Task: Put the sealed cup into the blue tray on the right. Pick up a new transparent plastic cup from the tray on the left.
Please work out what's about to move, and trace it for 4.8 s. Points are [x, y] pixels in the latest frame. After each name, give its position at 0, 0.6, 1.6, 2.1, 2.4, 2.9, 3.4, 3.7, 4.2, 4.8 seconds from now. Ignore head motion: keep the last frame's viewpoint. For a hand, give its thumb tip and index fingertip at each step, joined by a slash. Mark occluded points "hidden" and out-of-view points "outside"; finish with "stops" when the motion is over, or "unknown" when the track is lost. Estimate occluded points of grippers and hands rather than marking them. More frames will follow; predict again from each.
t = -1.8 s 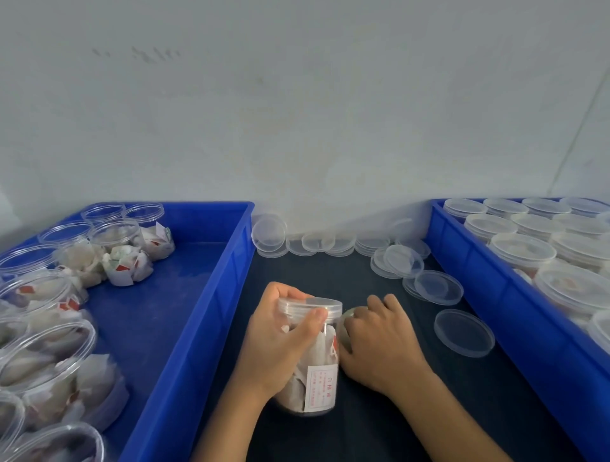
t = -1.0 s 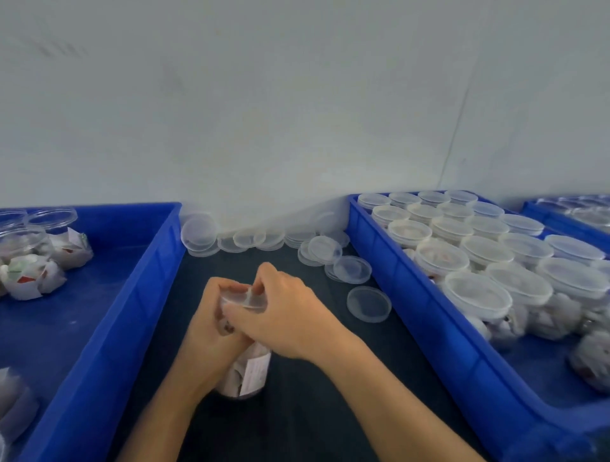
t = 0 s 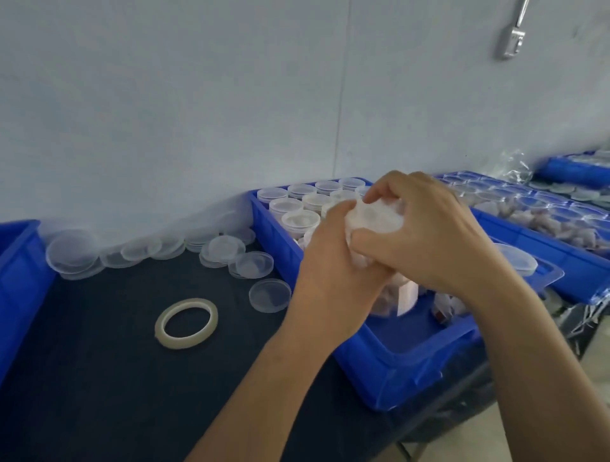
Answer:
clear lidded cup with white label: [381, 257] [378, 307] hidden hidden hidden hidden hidden hidden hidden hidden
clear plastic cup of sachets: outside outside outside outside outside outside outside outside [96, 298] [117, 287]
left hand: [403, 256]/[389, 205] [392, 317]/[371, 281] [77, 368]/[71, 370] unknown
right hand: [360, 239]/[363, 201] [350, 303]/[356, 274] [58, 357]/[77, 371] outside outside outside outside [29, 269]/outside [115, 297]/[100, 288] [201, 254]/[225, 243]

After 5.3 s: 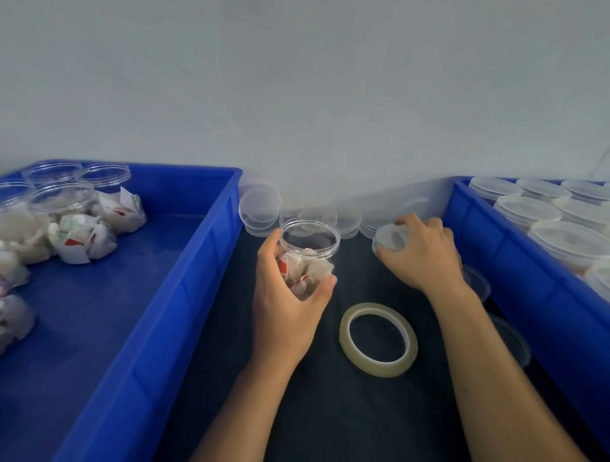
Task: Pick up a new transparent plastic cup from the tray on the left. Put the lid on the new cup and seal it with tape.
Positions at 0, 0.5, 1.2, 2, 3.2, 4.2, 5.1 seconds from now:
clear plastic cup of sachets: [307, 263] [318, 267] [324, 269] [321, 271] [334, 304] [327, 284] [322, 281]
translucent round plastic lid: [395, 240] [324, 225] [337, 234] [328, 237] [345, 258] [345, 250] [337, 246]
left hand: [334, 276]/[283, 229] [344, 287]/[306, 231] [347, 293]/[306, 229] [342, 290]/[298, 228] [326, 294]/[320, 251] [347, 297]/[315, 239] [348, 290]/[309, 236]
right hand: [379, 245]/[399, 224] [316, 245]/[308, 188] [341, 260]/[315, 207] [328, 234]/[322, 219] [367, 265]/[334, 235] [350, 282]/[317, 228] [327, 255]/[317, 212]

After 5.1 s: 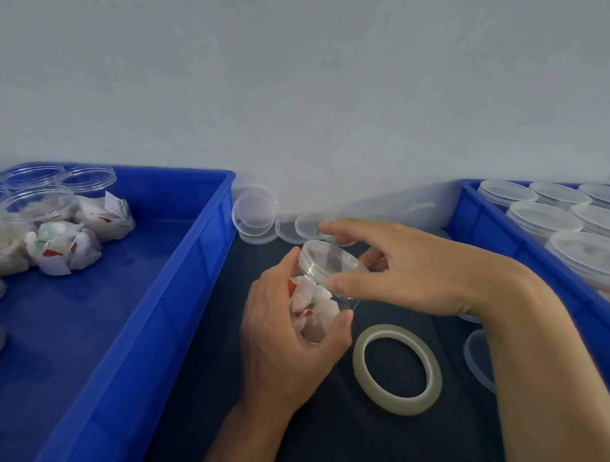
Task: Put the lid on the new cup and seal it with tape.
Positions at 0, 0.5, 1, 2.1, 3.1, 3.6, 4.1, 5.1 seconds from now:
roll of clear tape: [396, 369] [396, 369] [396, 369] [396, 369] [384, 342] [365, 342] [358, 348] [362, 357]
clear plastic cup of sachets: [317, 300] [318, 299] [318, 300] [314, 298] [294, 315] stops
translucent round plastic lid: [333, 266] [329, 266] [325, 267] [316, 269] [294, 279] stops
left hand: [345, 313]/[303, 251] [352, 316]/[300, 247] [355, 319]/[305, 254] [353, 312]/[308, 254] [311, 339]/[299, 317] [349, 353]/[343, 340] [343, 356]/[343, 357] [335, 357]/[333, 365]
right hand: [321, 278]/[311, 224] [307, 290]/[302, 229] [295, 294]/[302, 228] [287, 297]/[310, 245] [366, 324]/[360, 315] [372, 352]/[350, 360] [367, 354]/[349, 348] [357, 355]/[334, 343]

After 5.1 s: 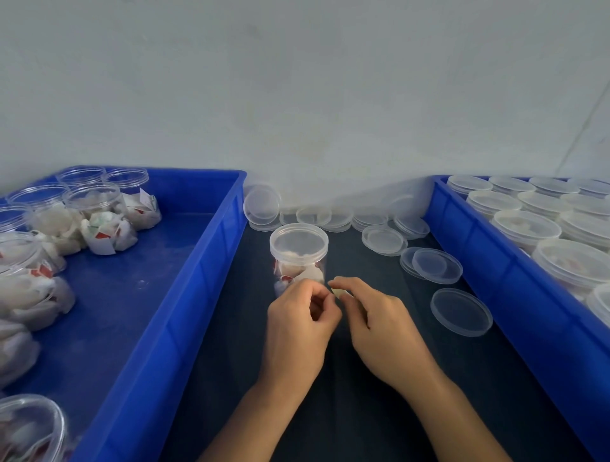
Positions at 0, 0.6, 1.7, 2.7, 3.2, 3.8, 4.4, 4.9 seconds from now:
roll of clear tape: [349, 297] [364, 284] [368, 277] [360, 253] [360, 260] [360, 259] [345, 274] [353, 278]
clear plastic cup of sachets: [299, 265] [299, 265] [299, 265] [297, 266] [296, 268] [294, 268] [293, 282] [300, 291]
translucent round plastic lid: [299, 242] [299, 242] [299, 242] [297, 240] [298, 240] [298, 240] [299, 247] [310, 256]
left hand: [329, 300]/[328, 303] [340, 295]/[334, 290] [331, 290]/[325, 293] [304, 266]/[297, 267] [301, 265]/[296, 262] [311, 263]/[278, 232] [296, 255]/[277, 227] [298, 255]/[290, 235]
right hand: [346, 298]/[328, 288] [352, 295]/[338, 299] [346, 287]/[332, 280] [331, 273]/[325, 243] [330, 272]/[326, 250] [330, 268]/[327, 254] [324, 268]/[324, 244] [345, 269]/[334, 250]

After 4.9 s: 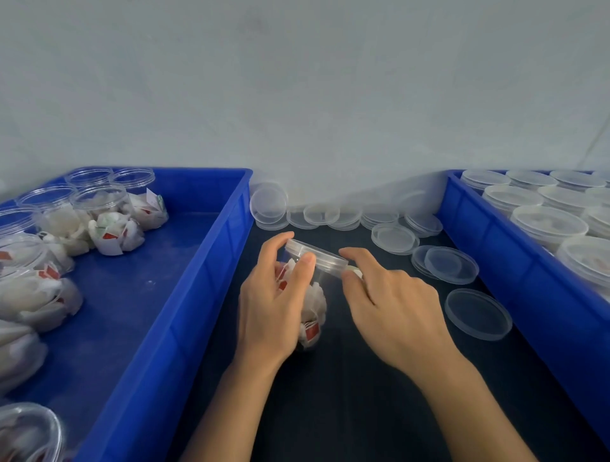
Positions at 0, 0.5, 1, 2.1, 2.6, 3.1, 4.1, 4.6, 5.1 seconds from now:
roll of clear tape: [362, 280] [359, 281] [354, 282] [364, 296] hidden hidden [355, 288] [351, 293] [363, 299]
clear plastic cup of sachets: [307, 293] [306, 296] [300, 289] [305, 289] [293, 286] [307, 302] [311, 291] [306, 299] [307, 291]
translucent round plastic lid: [317, 256] [317, 257] [311, 255] [319, 259] [304, 258] [315, 258] [323, 261] [318, 259] [322, 264]
left hand: [305, 256]/[297, 234] [326, 267]/[292, 244] [319, 259]/[291, 250] [336, 270]/[292, 239] [312, 260]/[283, 240] [305, 256]/[298, 253] [327, 269]/[299, 232] [307, 263]/[294, 233] [332, 271]/[300, 241]
right hand: [354, 270]/[343, 250] [349, 271]/[337, 256] [344, 278]/[330, 248] [342, 274]/[331, 263] [340, 275]/[329, 256] [341, 273]/[334, 258] [356, 272]/[340, 260] [343, 272]/[339, 267] [337, 276]/[343, 283]

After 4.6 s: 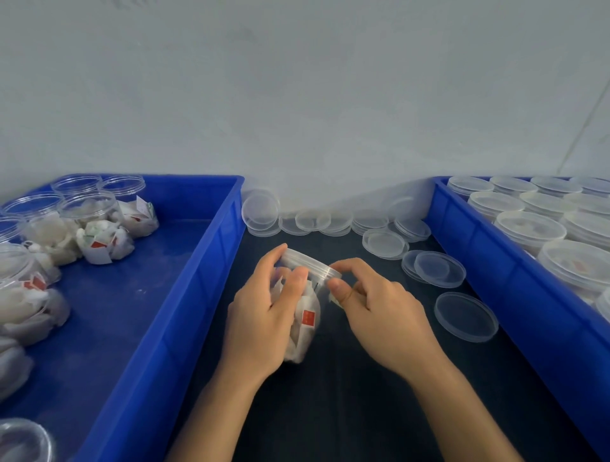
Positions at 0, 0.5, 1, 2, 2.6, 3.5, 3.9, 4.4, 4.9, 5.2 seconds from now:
roll of clear tape: [343, 299] [355, 304] [334, 300] hidden [333, 312] hidden hidden hidden [356, 294] [351, 293]
clear plastic cup of sachets: [299, 306] [299, 297] [289, 304] [293, 297] [285, 313] [296, 305] [291, 302] [298, 316] [303, 319] [301, 311]
translucent round plastic lid: [311, 266] [314, 270] [303, 267] [309, 271] [299, 274] [312, 271] [305, 268] [307, 271] [312, 276] [308, 272]
left hand: [299, 270]/[287, 240] [324, 277]/[293, 248] [298, 265]/[286, 254] [311, 276]/[292, 240] [309, 277]/[289, 251] [316, 282]/[296, 250] [326, 281]/[293, 255] [310, 273]/[300, 265] [288, 264]/[303, 259] [330, 281]/[286, 241]
right hand: [335, 278]/[331, 273] [329, 282]/[336, 289] [333, 282]/[321, 276] [327, 287]/[318, 275] [326, 288]/[317, 275] [338, 291]/[323, 262] [335, 290]/[322, 268] [336, 286]/[324, 264] [336, 286]/[326, 275] [334, 285]/[322, 271]

